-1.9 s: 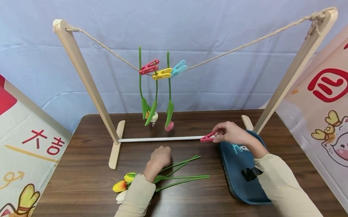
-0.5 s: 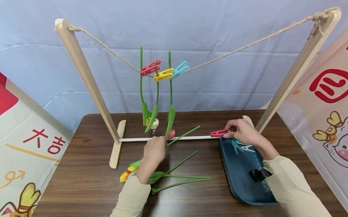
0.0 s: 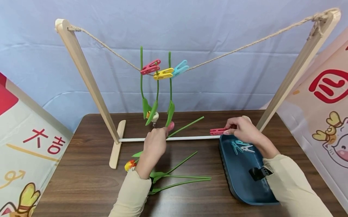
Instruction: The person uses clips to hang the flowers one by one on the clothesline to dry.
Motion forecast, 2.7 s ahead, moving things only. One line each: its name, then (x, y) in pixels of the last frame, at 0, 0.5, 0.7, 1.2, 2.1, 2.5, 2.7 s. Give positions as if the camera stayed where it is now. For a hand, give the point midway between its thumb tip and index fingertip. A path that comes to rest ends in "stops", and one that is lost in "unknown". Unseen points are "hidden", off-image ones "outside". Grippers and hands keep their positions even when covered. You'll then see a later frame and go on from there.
red clothespin: (219, 131) (216, 126) (216, 125) (212, 110) (202, 67) (201, 63) (198, 67)
orange tulip: (164, 140) (168, 128) (171, 123) (175, 114) (175, 108) (176, 106) (176, 105)
left hand: (168, 138) (174, 129) (175, 123) (179, 114) (179, 108) (180, 107) (181, 105)
right hand: (228, 131) (227, 127) (227, 124) (224, 109) (217, 65) (216, 61) (212, 64)

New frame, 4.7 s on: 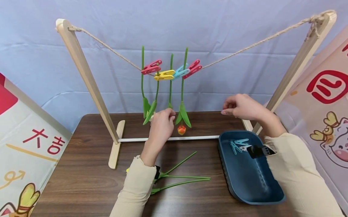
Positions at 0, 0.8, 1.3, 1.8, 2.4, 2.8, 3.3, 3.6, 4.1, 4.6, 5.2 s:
light blue clothespin: (234, 147) (234, 147) (234, 146) (231, 139) (199, 143) (194, 143) (190, 140) (197, 139) (209, 144) (214, 142) (220, 140)
white tulip: (164, 174) (164, 174) (164, 174) (164, 174) (164, 174) (164, 174) (164, 174) (164, 174) (164, 174) (167, 171) (163, 163)
left hand: (179, 116) (175, 129) (174, 135) (177, 139) (195, 144) (191, 144) (188, 142) (185, 150) (178, 161) (176, 163) (172, 156)
right hand: (226, 113) (243, 146) (240, 153) (240, 143) (210, 147) (203, 147) (200, 142) (208, 141) (219, 145) (223, 142) (230, 141)

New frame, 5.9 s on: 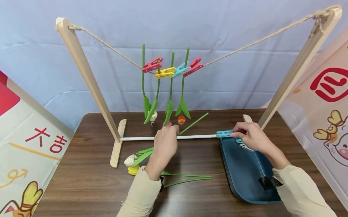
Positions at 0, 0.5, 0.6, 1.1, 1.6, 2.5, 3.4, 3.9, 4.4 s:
light blue clothespin: (225, 134) (225, 130) (225, 129) (224, 113) (221, 89) (212, 64) (206, 71) (207, 70) (206, 66)
white tulip: (171, 139) (185, 119) (186, 116) (186, 111) (186, 108) (187, 105) (191, 99) (192, 99) (193, 95)
left hand: (179, 135) (187, 119) (188, 116) (189, 110) (190, 107) (191, 104) (196, 97) stops
right hand: (235, 135) (236, 131) (236, 129) (236, 114) (235, 90) (226, 61) (219, 66) (219, 65) (234, 96)

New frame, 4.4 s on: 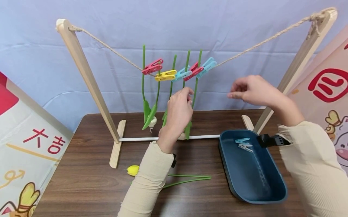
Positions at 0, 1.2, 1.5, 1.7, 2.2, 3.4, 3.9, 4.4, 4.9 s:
gray clothespin: (246, 148) (245, 148) (245, 148) (244, 152) (238, 138) (198, 141) (204, 141) (215, 146) (220, 143)
left hand: (196, 97) (185, 128) (183, 131) (182, 134) (185, 137) (194, 144) (188, 152) (182, 168) (182, 169)

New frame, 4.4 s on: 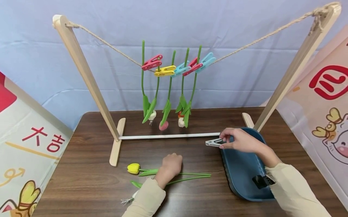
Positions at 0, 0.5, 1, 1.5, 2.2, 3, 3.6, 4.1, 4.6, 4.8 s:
gray clothespin: (214, 143) (219, 140) (224, 137) (230, 132) (234, 124) (234, 105) (231, 76) (228, 54) (224, 61) (224, 63)
yellow tulip: (171, 173) (172, 172) (172, 169) (177, 149) (188, 129) (197, 115) (199, 107) (198, 105) (200, 102) (202, 98)
left hand: (182, 164) (181, 165) (181, 163) (180, 147) (194, 126) (202, 111) (203, 105) (201, 104) (203, 101) (206, 98)
right hand: (223, 143) (228, 139) (233, 136) (241, 130) (244, 123) (247, 104) (246, 75) (244, 50) (238, 56) (236, 58)

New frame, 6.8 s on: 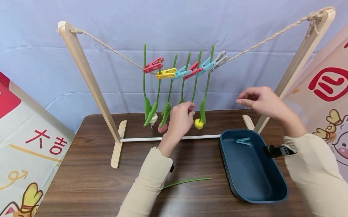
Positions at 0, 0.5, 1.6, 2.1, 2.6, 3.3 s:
light blue clothespin: (243, 141) (243, 141) (242, 142) (242, 146) (234, 137) (201, 148)
left hand: (199, 109) (193, 124) (187, 146) (184, 147) (188, 145) (198, 148)
right hand: (241, 102) (247, 124) (250, 140) (252, 144) (240, 137) (208, 146)

